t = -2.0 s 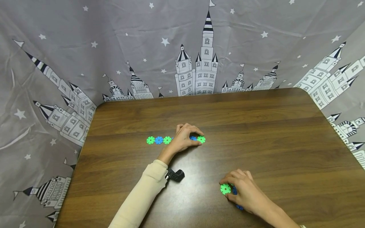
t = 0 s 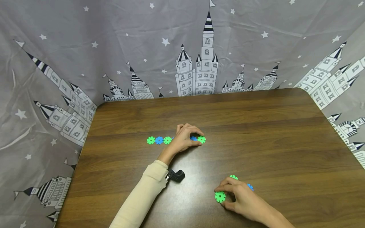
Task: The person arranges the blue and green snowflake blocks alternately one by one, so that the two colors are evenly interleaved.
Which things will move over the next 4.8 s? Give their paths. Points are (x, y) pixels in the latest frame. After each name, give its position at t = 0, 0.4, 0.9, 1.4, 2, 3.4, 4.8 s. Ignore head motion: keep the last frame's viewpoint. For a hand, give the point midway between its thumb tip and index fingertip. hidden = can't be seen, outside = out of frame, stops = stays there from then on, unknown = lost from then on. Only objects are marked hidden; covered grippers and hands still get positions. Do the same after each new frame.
green snowflake block: (220, 196) (218, 193) (216, 189) stops
blue snowflake block: (250, 187) (250, 187) (250, 187) (250, 187) (250, 187) (248, 182) (228, 153)
right hand: (212, 196) (209, 193) (207, 190) (217, 182) (239, 188) (239, 183) (222, 153)

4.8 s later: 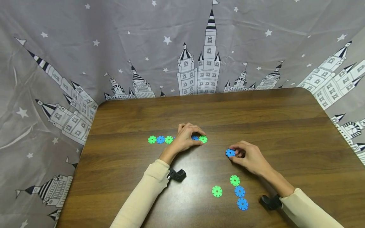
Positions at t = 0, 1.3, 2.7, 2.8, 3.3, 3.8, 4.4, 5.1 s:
blue snowflake block: (230, 153) (216, 141) (212, 139) stops
left hand: (198, 139) (198, 139) (198, 139) (198, 139) (202, 139) (207, 140) stops
right hand: (223, 153) (209, 141) (205, 139) (205, 139) (213, 144) (222, 160) (214, 186) (209, 192)

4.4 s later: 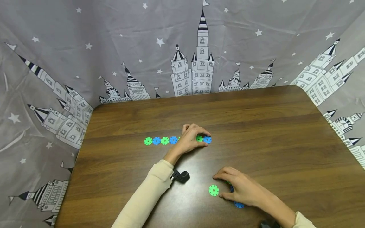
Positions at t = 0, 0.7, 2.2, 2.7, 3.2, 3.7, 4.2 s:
green snowflake block: (213, 190) (213, 191) (216, 174) (217, 169) (218, 162) (218, 155) (218, 149)
right hand: (209, 186) (205, 191) (208, 175) (209, 170) (210, 163) (210, 155) (210, 149)

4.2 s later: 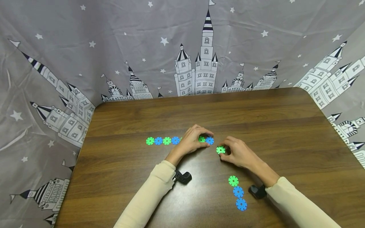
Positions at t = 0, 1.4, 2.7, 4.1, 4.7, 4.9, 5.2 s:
green snowflake block: (221, 150) (218, 141) stops
left hand: (205, 140) (204, 140) (205, 140) (214, 139) stops
right hand: (213, 150) (210, 140) (210, 140) (236, 180) (232, 192) stops

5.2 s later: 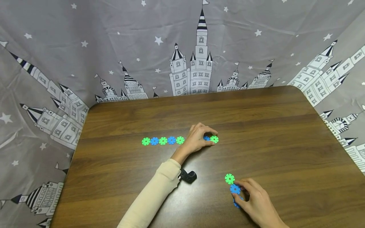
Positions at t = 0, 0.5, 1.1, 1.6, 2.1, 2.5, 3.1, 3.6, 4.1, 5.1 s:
blue snowflake block: (235, 189) (235, 189) (235, 191) (239, 188) (244, 178) (243, 170) (238, 157) (232, 148) (228, 143) (223, 140)
right hand: (227, 189) (226, 190) (226, 191) (231, 188) (237, 178) (236, 170) (230, 157) (224, 148) (220, 142) (214, 139)

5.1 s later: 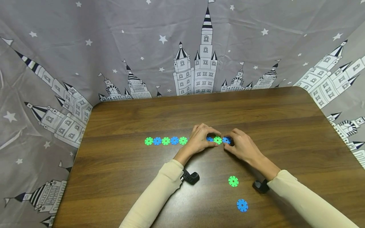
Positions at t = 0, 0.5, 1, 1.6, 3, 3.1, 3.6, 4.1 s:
left hand: (213, 139) (213, 139) (213, 140) (213, 139) (222, 139) stops
right hand: (217, 140) (218, 140) (218, 140) (221, 140) (228, 179) stops

